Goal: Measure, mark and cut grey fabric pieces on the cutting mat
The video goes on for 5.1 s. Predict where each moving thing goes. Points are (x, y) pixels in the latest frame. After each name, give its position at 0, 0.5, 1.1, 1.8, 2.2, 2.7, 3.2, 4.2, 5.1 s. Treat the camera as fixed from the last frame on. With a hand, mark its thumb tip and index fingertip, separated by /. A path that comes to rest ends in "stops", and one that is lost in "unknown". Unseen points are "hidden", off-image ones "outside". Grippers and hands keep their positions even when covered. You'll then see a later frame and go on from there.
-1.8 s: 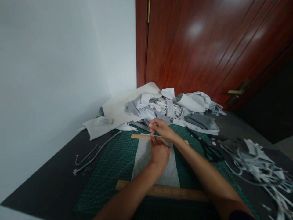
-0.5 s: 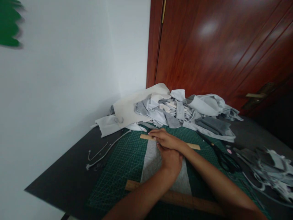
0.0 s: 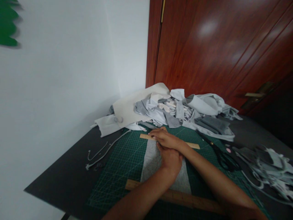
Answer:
right hand: (155, 137)/(148, 136) (159, 139)/(151, 138) (159, 137)/(154, 139) (160, 138)/(150, 139) (159, 138)/(151, 138) (157, 137)/(151, 138) (158, 137)/(150, 137) (157, 139)/(147, 136) (160, 139)/(148, 136)

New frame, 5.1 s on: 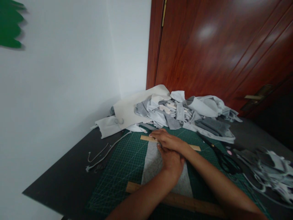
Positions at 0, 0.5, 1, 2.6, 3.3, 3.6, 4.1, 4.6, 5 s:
right hand: (160, 140)/(149, 137) (158, 140)/(148, 138) (158, 141)/(148, 140) (158, 141)/(148, 139) (159, 141)/(150, 140) (162, 141)/(154, 141) (159, 139)/(156, 141) (155, 139)/(155, 140) (156, 136)/(154, 139)

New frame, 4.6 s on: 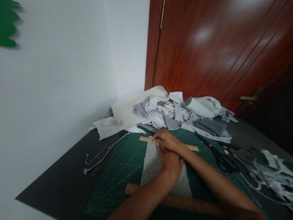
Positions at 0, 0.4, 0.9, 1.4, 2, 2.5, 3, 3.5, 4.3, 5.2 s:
right hand: (154, 140)/(154, 141) (155, 137)/(153, 140) (158, 138)/(157, 142) (163, 139)/(163, 143) (171, 140)/(172, 144) (176, 142)/(178, 145) (183, 143)/(182, 145) (191, 140)/(187, 142) (190, 145)/(187, 144) unknown

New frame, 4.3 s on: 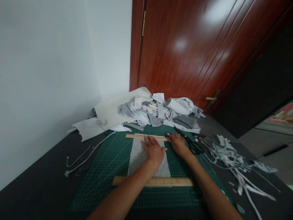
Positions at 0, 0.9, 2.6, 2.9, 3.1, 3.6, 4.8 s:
grey fabric piece: (146, 158) (146, 158) (140, 158) (141, 157) (141, 156) (139, 155) (155, 160)
narrow wooden ruler: (150, 138) hidden hidden (165, 126) stops
wide wooden ruler: (153, 182) (153, 182) (153, 182) (153, 182) (153, 182) (152, 171) (197, 140)
left hand: (164, 148)/(153, 138) (167, 149)/(156, 139) (149, 150)/(141, 134) (151, 148)/(140, 133) (153, 146)/(140, 134) (149, 143)/(136, 133) (157, 145)/(143, 145)

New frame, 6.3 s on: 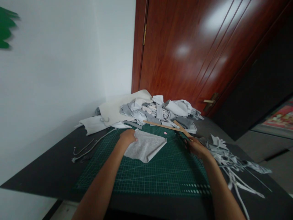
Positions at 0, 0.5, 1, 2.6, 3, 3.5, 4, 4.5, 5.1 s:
grey fabric piece: (145, 145) (148, 144) (150, 148) (150, 173) stops
black tailor's scissors: (187, 141) (183, 143) (162, 157) hidden outside outside outside outside outside
left hand: (136, 140)/(135, 135) (140, 140)/(137, 136) (143, 148)/(135, 144) (131, 203)/(134, 193) (131, 215)/(134, 193) (132, 217)/(134, 193) (132, 218)/(134, 195) stops
right hand: (184, 139)/(182, 138) (181, 135)/(179, 138) (161, 159)/(157, 158) unknown

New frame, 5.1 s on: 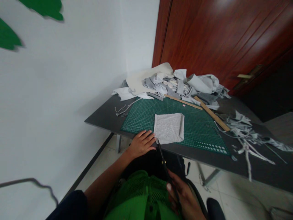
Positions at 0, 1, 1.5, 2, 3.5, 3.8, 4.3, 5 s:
black tailor's scissors: (166, 168) (166, 166) (165, 162) (164, 162) (162, 159) stops
right hand: (168, 183)/(163, 170) (170, 180)/(165, 170) (168, 175)/(164, 167) (167, 174)/(163, 167) (163, 171)/(161, 162) (162, 167)/(160, 159) stops

